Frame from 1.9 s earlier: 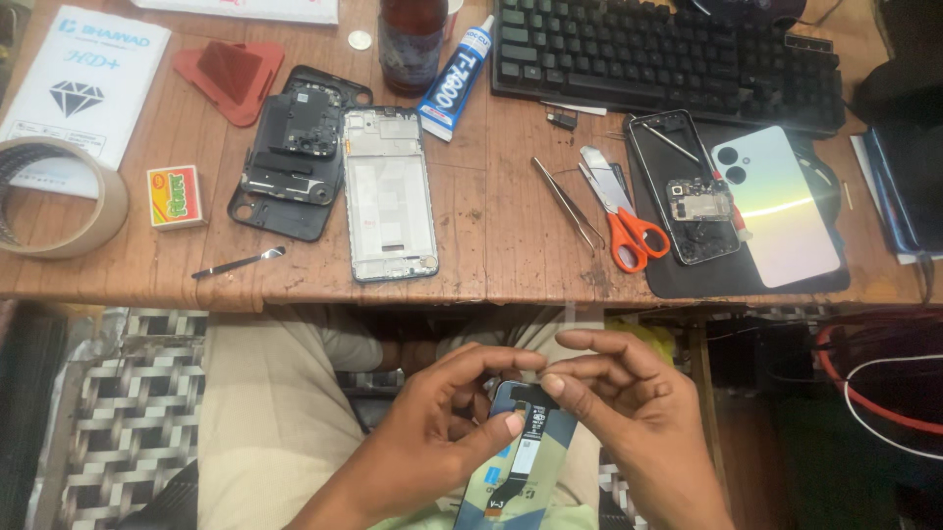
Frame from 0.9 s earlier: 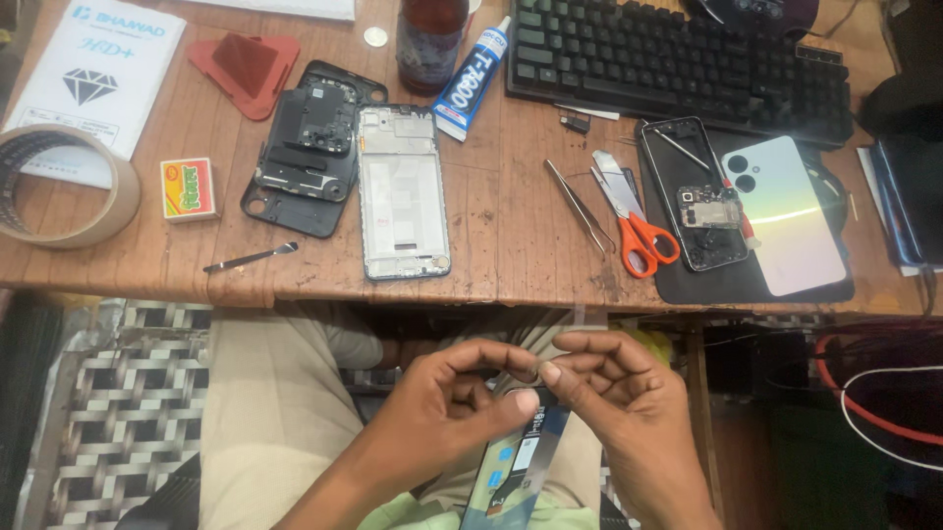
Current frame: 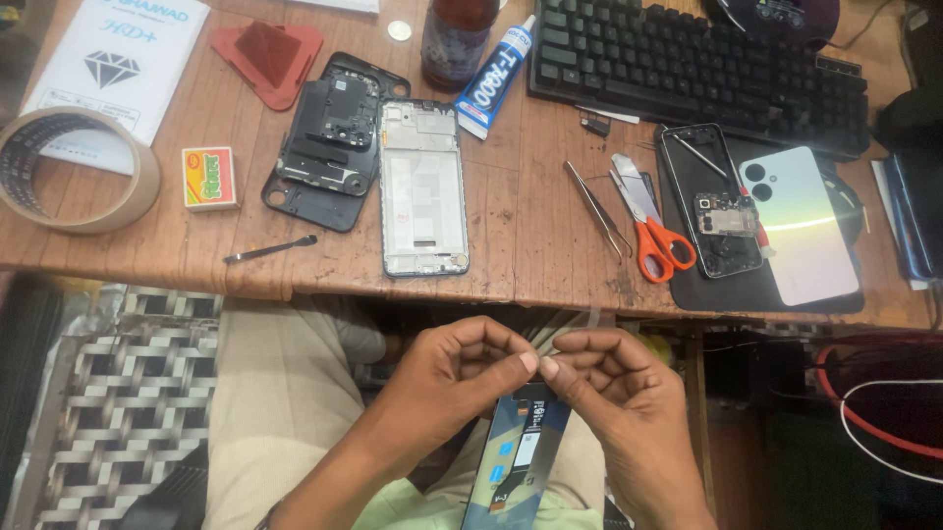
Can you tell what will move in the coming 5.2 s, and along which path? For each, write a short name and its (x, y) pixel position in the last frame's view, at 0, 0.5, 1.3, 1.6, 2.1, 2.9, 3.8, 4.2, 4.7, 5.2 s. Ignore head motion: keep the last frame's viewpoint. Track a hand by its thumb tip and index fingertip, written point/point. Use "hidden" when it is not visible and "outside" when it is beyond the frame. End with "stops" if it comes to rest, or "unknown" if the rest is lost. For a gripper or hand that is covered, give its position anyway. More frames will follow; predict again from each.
strip of clear tape: (539, 362) (532, 367) (529, 377) (529, 375) (529, 372) (520, 368) (520, 368) (520, 367) (529, 368) (530, 368)
left hand: (527, 364)/(530, 365) (509, 342)/(528, 362) (508, 362)/(533, 367) (510, 366)/(533, 369) (510, 367)/(525, 367) (496, 355)/(493, 352) (508, 374)/(494, 346) (501, 364)/(486, 329) (505, 368)/(492, 327) (506, 365)/(496, 327)
right hand: (552, 371)/(559, 346) (553, 373)/(561, 347) (546, 381)/(551, 359) (544, 380)/(550, 358) (546, 379)/(549, 360) (541, 377)/(545, 360) (540, 371)/(545, 354) (544, 374)/(547, 352) stops

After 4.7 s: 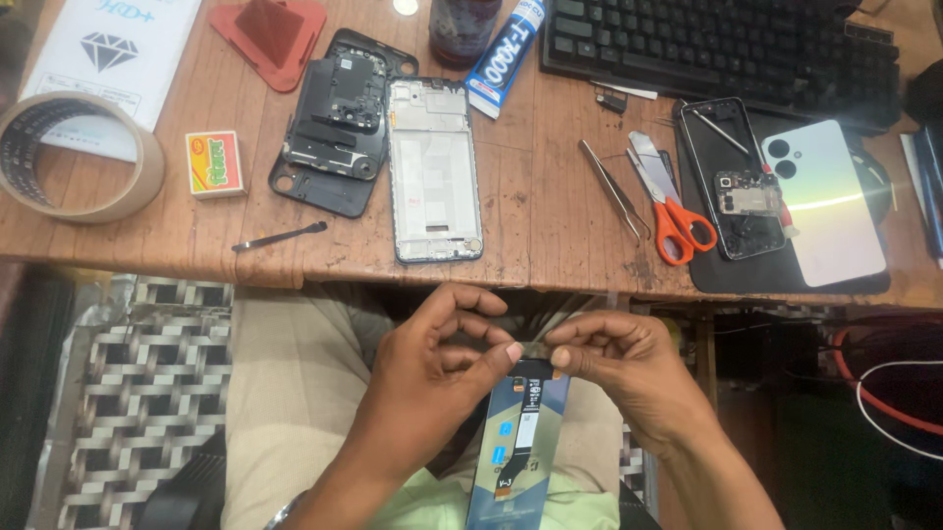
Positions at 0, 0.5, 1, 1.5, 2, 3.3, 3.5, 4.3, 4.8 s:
left hand: (513, 352)/(498, 311) (513, 349)/(502, 312) (514, 348)/(500, 311) (515, 346)/(499, 306) (516, 347)/(501, 304) (514, 354)/(494, 286) (512, 358)/(496, 293) (492, 360)/(488, 302) (505, 353)/(502, 357)
right hand: (556, 358)/(555, 339) (561, 360)/(560, 341) (568, 355)/(562, 329) (573, 350)/(575, 328) (573, 349)/(587, 330) (569, 352)/(606, 342) stops

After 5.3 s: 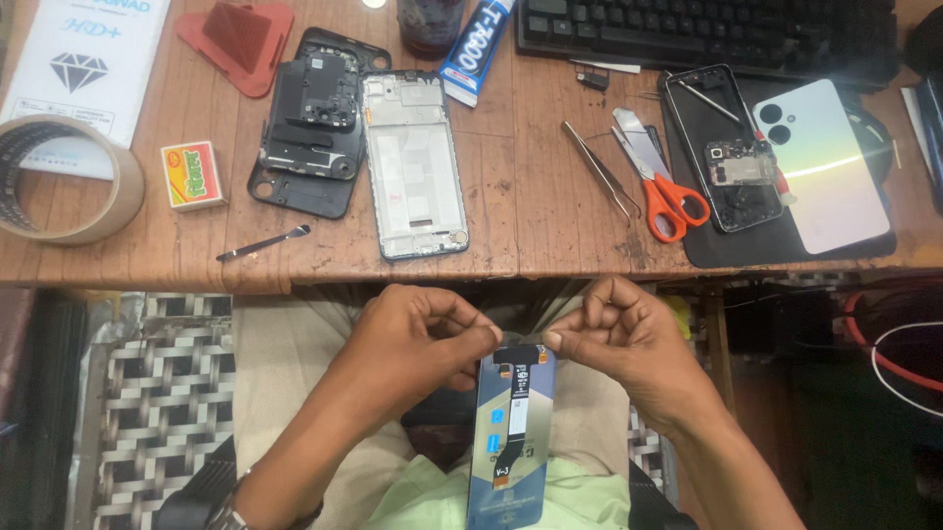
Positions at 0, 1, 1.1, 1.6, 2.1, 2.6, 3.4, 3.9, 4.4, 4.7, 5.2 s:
strip of clear tape: (522, 339) (519, 337) (519, 338) (519, 339) (520, 341) (518, 340) (513, 341) (509, 345) (510, 346) (506, 350) (505, 341)
left hand: (495, 332)/(493, 343) (492, 337)/(490, 342) (489, 341)/(488, 346) (488, 344)/(489, 349) (491, 347)/(492, 351) (488, 346)/(490, 351) (481, 348)/(484, 348) (480, 352)/(480, 354) (479, 352)/(479, 356) (478, 357)/(479, 361) (474, 346)/(476, 351)
right hand: (555, 339)/(590, 327) (556, 336)/(594, 324) (557, 337)/(595, 323) (557, 338)/(596, 324) (565, 332)/(563, 308) (551, 343)/(548, 337) (544, 345)/(541, 343) (540, 351)/(539, 348) (539, 352)/(538, 349) (537, 357)/(535, 352) (540, 346)/(536, 341)

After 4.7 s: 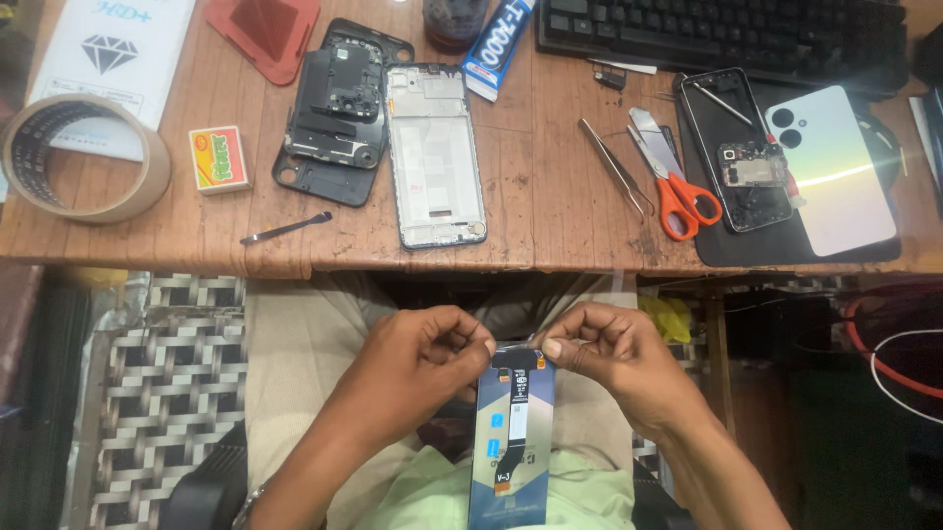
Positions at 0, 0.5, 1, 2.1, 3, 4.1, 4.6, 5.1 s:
strip of clear tape: (517, 344) (517, 335) (514, 328) (515, 340) (527, 342) stops
left hand: (491, 350)/(490, 354) (487, 339)/(488, 344) (485, 336)/(489, 337) (487, 351)/(494, 339) (517, 343)/(501, 344) (512, 355)/(510, 342) (508, 362)/(511, 338) (508, 359)/(511, 333)
right hand: (547, 352)/(545, 347) (550, 341)/(546, 337) (552, 347)/(540, 329) (545, 368)/(529, 341) (551, 374)/(532, 351) (558, 368)/(553, 318) (567, 362)/(557, 332) (569, 356)/(560, 336)

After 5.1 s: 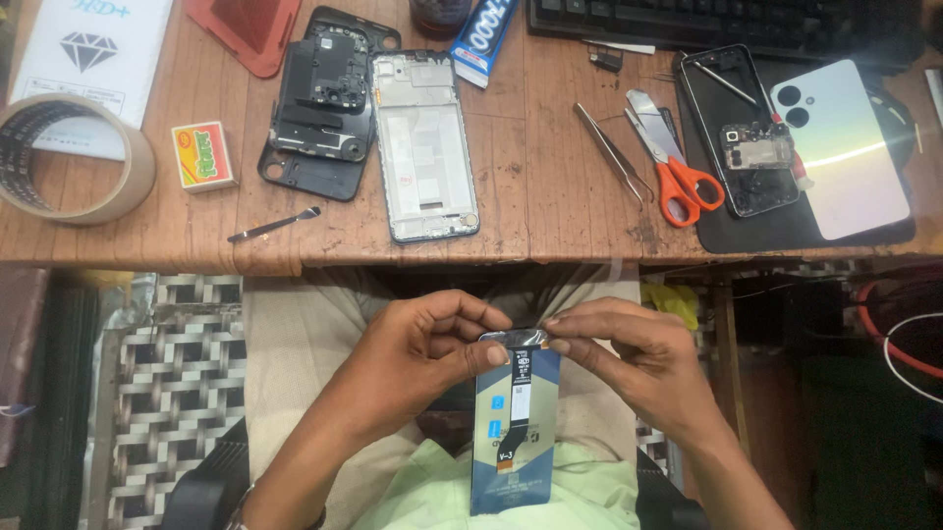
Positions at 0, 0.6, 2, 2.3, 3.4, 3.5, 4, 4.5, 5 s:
strip of clear tape: (525, 339) (527, 337) (557, 313) (546, 304) (526, 334) (528, 332) (527, 332) (521, 323) (509, 322)
left hand: (500, 355)/(504, 329) (507, 364)/(512, 324) (526, 369)/(532, 327) (527, 364)/(530, 295) (525, 356)/(531, 333) (517, 344)/(528, 328) (498, 344)/(509, 325) (502, 323)/(505, 282) (471, 302)/(466, 261)
right hand: (564, 350)/(555, 330) (553, 329)/(546, 326) (590, 285)/(589, 283) (573, 298)/(567, 294) (549, 326)/(544, 323) (548, 327)/(546, 325) (544, 325)/(539, 325) (542, 325)/(538, 325) (539, 331)/(537, 331)

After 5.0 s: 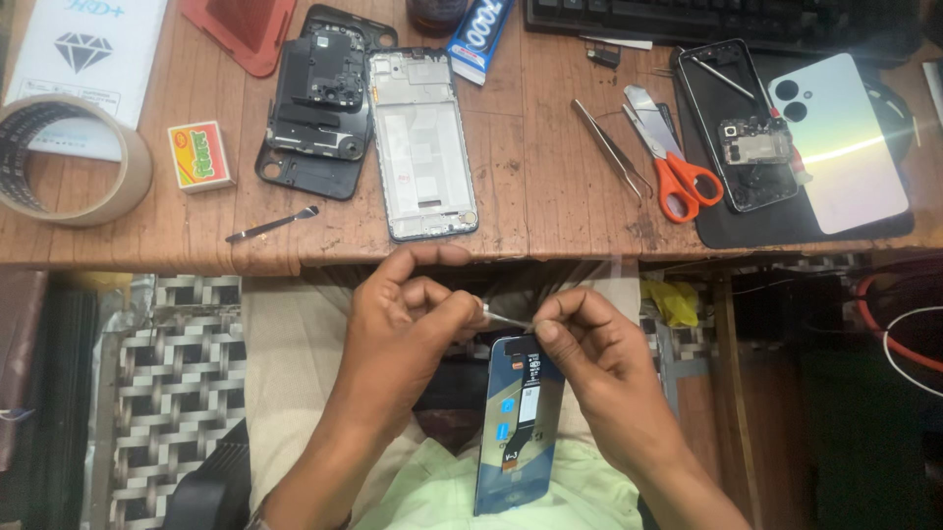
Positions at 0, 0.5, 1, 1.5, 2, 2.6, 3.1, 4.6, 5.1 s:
left hand: (471, 300)/(465, 258) (465, 312)/(494, 313) (467, 324)/(492, 319) (475, 339)/(490, 323) (472, 323)/(479, 316) (488, 324)/(474, 310) (491, 329)/(459, 301) (484, 331)/(426, 273) (484, 332)/(425, 273)
right hand: (538, 328)/(536, 328) (539, 323)/(537, 323) (539, 323)/(536, 323) (540, 322)/(537, 320) (539, 321)/(535, 318) (541, 320)/(536, 315) (551, 323)/(543, 318) (560, 322)/(548, 319) (561, 323)/(549, 323)

